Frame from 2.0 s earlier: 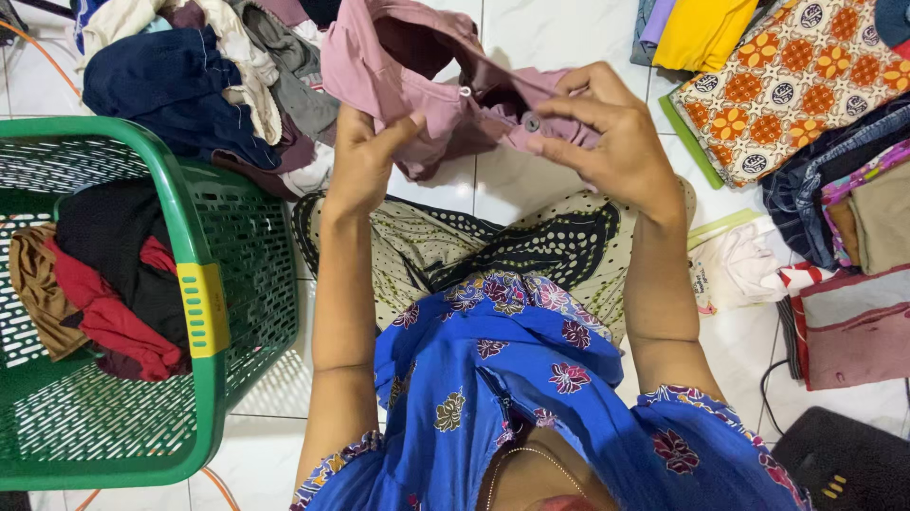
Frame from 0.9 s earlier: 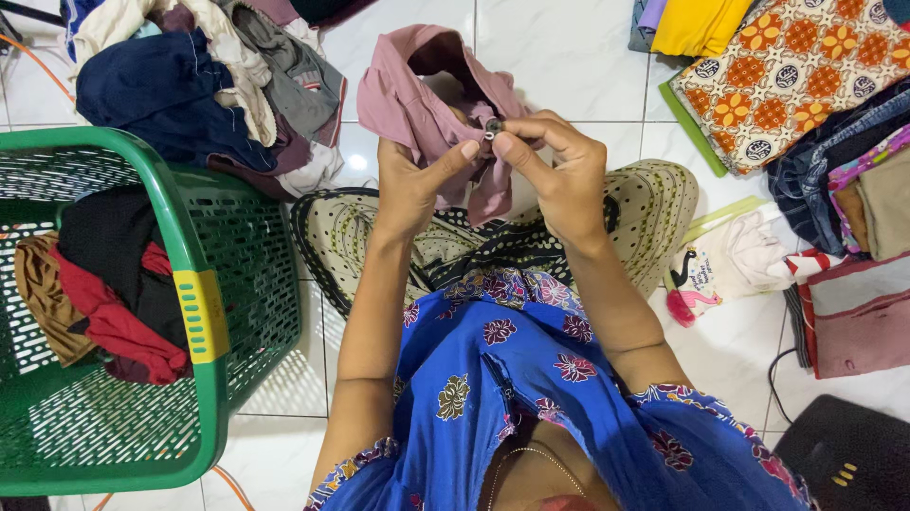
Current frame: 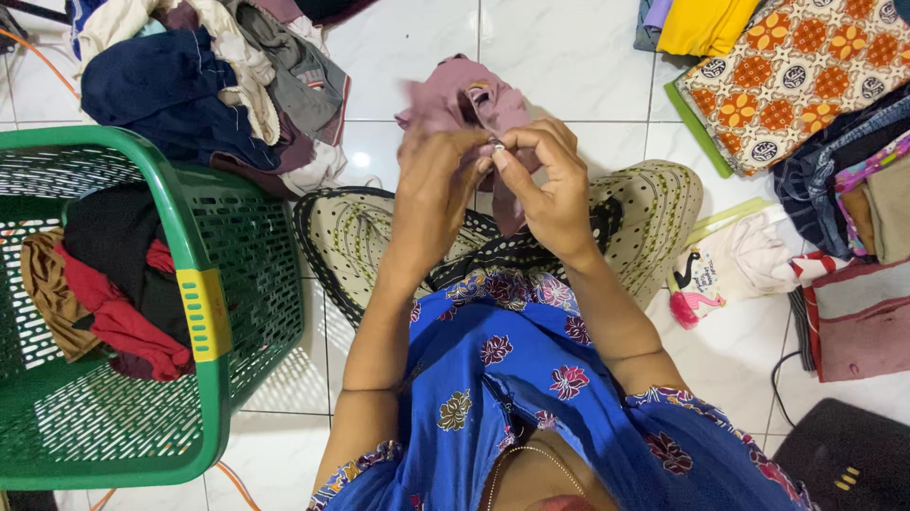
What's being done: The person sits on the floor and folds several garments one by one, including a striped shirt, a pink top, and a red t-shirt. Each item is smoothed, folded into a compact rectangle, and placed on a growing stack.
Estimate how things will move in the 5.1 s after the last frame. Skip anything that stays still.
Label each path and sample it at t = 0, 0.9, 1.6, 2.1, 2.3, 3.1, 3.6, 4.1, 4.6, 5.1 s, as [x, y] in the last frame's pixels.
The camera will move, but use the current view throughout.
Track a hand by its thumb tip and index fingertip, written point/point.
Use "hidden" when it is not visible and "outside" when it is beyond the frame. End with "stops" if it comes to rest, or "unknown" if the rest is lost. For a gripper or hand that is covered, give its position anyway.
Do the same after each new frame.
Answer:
dusty pink top: [469, 116] [489, 148] [494, 151] [495, 151] [497, 151] [496, 154] [494, 153] [492, 158] [493, 160] [497, 172]
left hand: [488, 162]/[476, 136] [509, 182]/[501, 162] [509, 192]/[504, 161] [507, 197]/[506, 165] [508, 197]/[511, 165] [508, 194]/[509, 167] [509, 199]/[512, 173] [505, 204]/[512, 183] [505, 201]/[513, 191] [486, 209]/[471, 188]
right hand: [498, 155]/[503, 147] [525, 173]/[525, 166] [525, 182]/[525, 174] [521, 188]/[528, 164] [524, 184]/[530, 162] [519, 191]/[527, 170] [520, 193]/[528, 181] [523, 199]/[528, 194] [529, 201]/[531, 193] [532, 203]/[536, 193]

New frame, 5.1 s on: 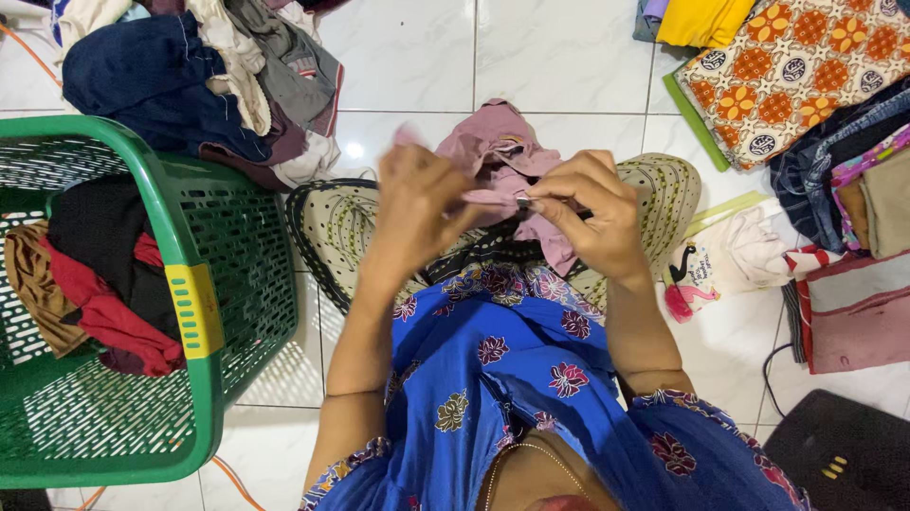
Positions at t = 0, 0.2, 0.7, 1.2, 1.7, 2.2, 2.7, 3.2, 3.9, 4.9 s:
dusty pink top: [498, 170] [494, 172] [493, 124] [447, 120] [454, 98] [477, 116] [441, 74] [374, 98] [490, 15] [478, 77]
left hand: [487, 207]/[472, 186] [450, 209]/[437, 185] [421, 175]/[413, 157] [420, 102]/[412, 73] [463, 159]/[433, 73] [420, 100]/[418, 67] [381, 65]/[388, 34] [196, 42]/[210, 29] [280, 67]/[290, 47] [438, 142]/[431, 143]
right hand: [533, 202]/[538, 191] [535, 231]/[535, 208] [638, 107]/[618, 72] [496, 176]/[502, 170] [496, 127]/[497, 105] [515, 107]/[552, 87] [492, 129]/[488, 125] [539, 126]/[524, 125] [681, 50]/[684, 43] [592, 117]/[599, 104]

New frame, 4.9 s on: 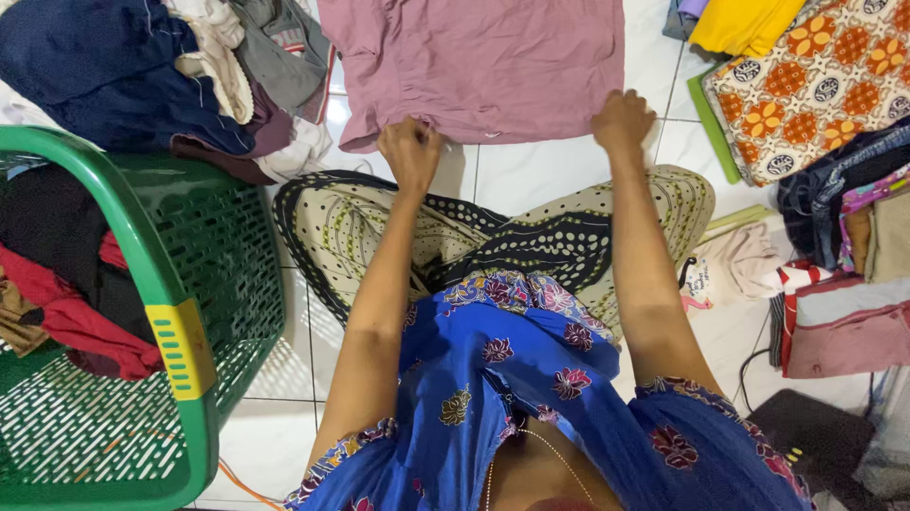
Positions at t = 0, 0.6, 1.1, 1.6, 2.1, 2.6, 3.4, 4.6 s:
dusty pink top: [481, 60] [471, 60] [474, 44] [533, 68] [510, 143] outside [527, 89] [543, 43]
left hand: [432, 136]/[424, 136] [424, 138]/[425, 128] [417, 147]/[415, 139] [388, 134]/[383, 115] [288, 91]/[262, 74] outside [423, 112]/[424, 91] [372, 42]/[358, 27]
right hand: [601, 113]/[609, 99] [597, 122]/[611, 118] [619, 97]/[624, 98] [666, 155]/[677, 125] [901, 112]/outside [852, 5]/outside [627, 96]/[628, 94] outside

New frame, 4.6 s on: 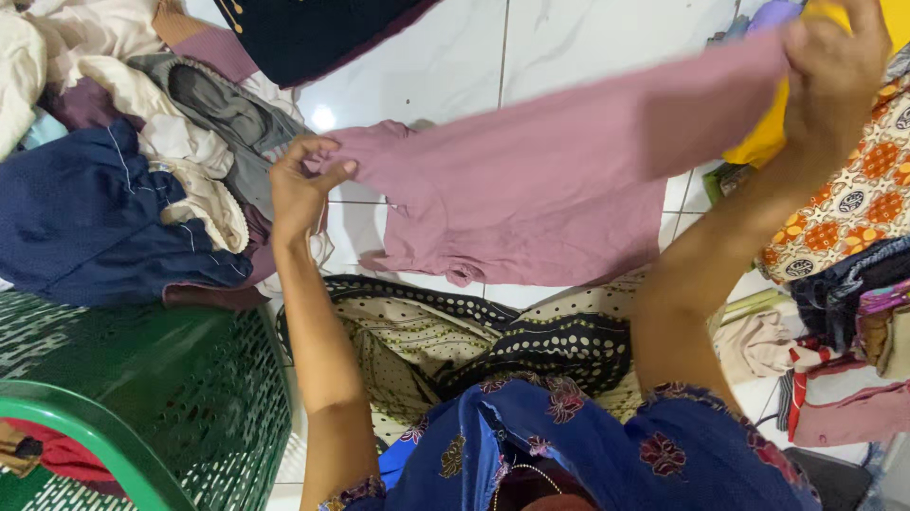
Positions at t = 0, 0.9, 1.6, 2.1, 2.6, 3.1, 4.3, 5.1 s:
dusty pink top: [547, 173] [516, 142] [518, 156] [505, 185] [504, 189] [506, 203] [502, 202] [511, 173]
left hand: [356, 163]/[339, 147] [445, 156]/[402, 116] [451, 179]/[423, 141] [372, 265]/[361, 225] [346, 260]/[345, 260] [383, 290]/[384, 268] [353, 265]/[357, 262] [387, 215]/[385, 199]
right hand: [798, 41]/[811, 26] [591, 35]/outside [568, 163]/[609, 122] [619, 220]/[624, 208] [586, 258]/[585, 250] [569, 271]/[568, 272] [464, 297]/[455, 288] [598, 285]/[608, 258]

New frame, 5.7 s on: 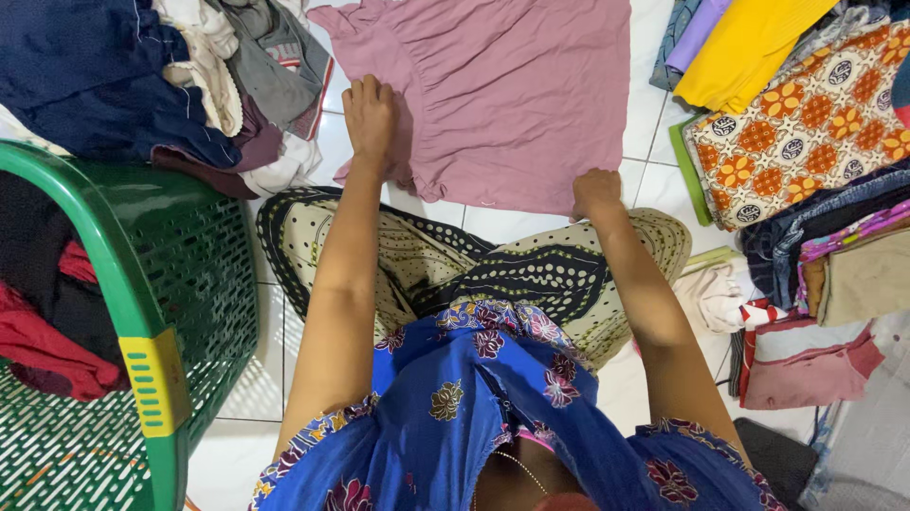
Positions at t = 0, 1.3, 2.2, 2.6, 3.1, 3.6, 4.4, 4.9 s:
dusty pink top: [495, 97] [501, 71] [486, 58] [482, 65] [474, 78] [476, 83] [482, 68] [491, 77]
left hand: [388, 97]/[385, 93] [338, 108]/[334, 101] [340, 103]/[346, 83] [336, 105]/[346, 84] [324, 137]/[333, 128] [444, 123]/[433, 88] [364, 78]/[350, 48] [333, 45]/[327, 31]
right hand: [575, 223]/[586, 197] [644, 84]/[650, 80] [631, 96]/[626, 69] [618, 114]/[614, 81] [622, 125]/[609, 105] [493, 123]/[500, 96] [583, 39]/[599, 20] outside

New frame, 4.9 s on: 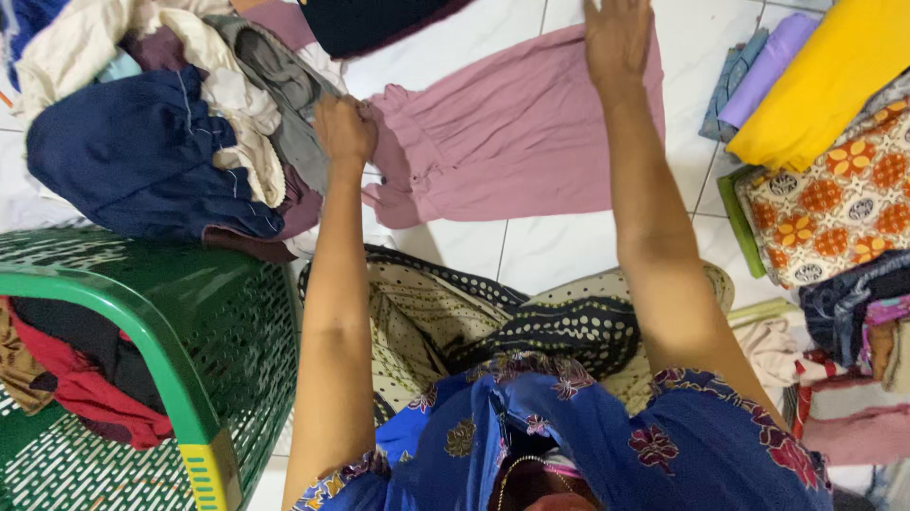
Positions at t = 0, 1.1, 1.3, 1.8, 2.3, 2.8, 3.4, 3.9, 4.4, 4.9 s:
dusty pink top: [519, 135] [510, 161] [510, 155] [506, 155] [491, 157] [453, 170] [422, 175] [427, 167] [468, 175] [476, 148]
left hand: [360, 114]/[353, 101] [417, 181]/[385, 139] [427, 161]/[404, 123] [478, 154]/[467, 119] [539, 165]/[522, 128] [444, 172]/[448, 177] [413, 154]/[395, 128] [401, 159]/[382, 134] [396, 156]/[443, 151] [451, 184]/[433, 161]
right hand: [599, 25]/[592, 6] [598, 139]/[627, 105] [599, 132]/[630, 99] [579, 131]/[605, 97] [605, 161]/[629, 155] [524, 170]/[528, 141] [451, 152]/[463, 113] [507, 141]/[522, 122] [486, 223]/[476, 201] [496, 202]/[498, 171]

